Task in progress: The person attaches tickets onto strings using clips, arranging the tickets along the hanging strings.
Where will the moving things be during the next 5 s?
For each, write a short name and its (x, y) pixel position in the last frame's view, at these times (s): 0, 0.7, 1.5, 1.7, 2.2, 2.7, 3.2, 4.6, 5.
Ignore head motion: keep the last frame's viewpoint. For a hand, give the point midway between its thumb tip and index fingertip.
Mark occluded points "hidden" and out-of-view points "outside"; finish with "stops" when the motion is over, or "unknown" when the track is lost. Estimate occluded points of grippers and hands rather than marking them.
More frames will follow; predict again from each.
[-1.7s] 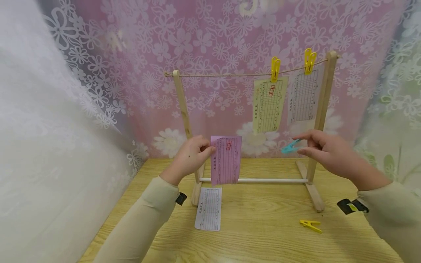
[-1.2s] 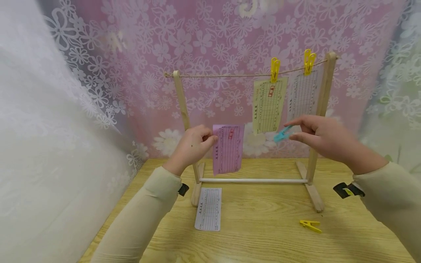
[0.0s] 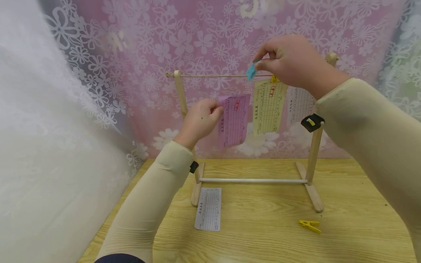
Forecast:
pink paper ticket: (235, 121) (237, 111) (239, 107) stops
light blue clothespin: (252, 71) (246, 77) stops
left hand: (224, 113) (228, 103) (230, 102) (229, 103) (226, 111) (223, 121) (222, 137) (217, 170) (214, 177)
right hand: (259, 65) (252, 69) (249, 71) (251, 69) (261, 76) (269, 95) (277, 118) (301, 166) (306, 178)

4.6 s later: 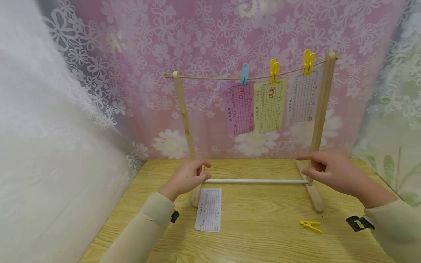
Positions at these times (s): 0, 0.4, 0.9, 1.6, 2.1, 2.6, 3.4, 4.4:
white paper ticket: (209, 210) (209, 210) (209, 210) (209, 210) (209, 208) (216, 219) (217, 218) (220, 212)
yellow clothespin: (311, 226) (311, 226) (311, 226) (311, 226) (311, 226) (311, 226) (307, 220) (307, 210)
left hand: (216, 171) (214, 178) (211, 188) (211, 194) (209, 198) (217, 196) (221, 205) (218, 197)
right hand: (301, 167) (306, 178) (312, 197) (320, 216) (318, 220) (315, 220) (313, 219) (312, 209)

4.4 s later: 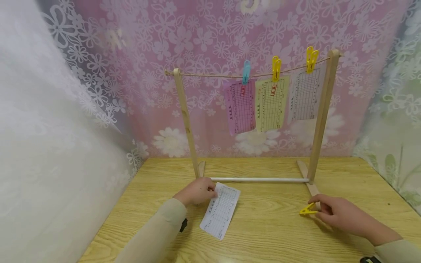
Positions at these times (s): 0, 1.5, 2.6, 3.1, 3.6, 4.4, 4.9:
white paper ticket: (220, 210) (210, 182) (208, 163) (207, 153) (204, 143) (202, 122) (203, 114)
yellow clothespin: (309, 210) (303, 179) (286, 149) (275, 131) (257, 109) (220, 70) (211, 75)
left hand: (219, 195) (206, 173) (201, 155) (200, 145) (197, 135) (195, 111) (197, 104)
right hand: (313, 208) (310, 176) (296, 149) (285, 131) (267, 107) (229, 67) (220, 71)

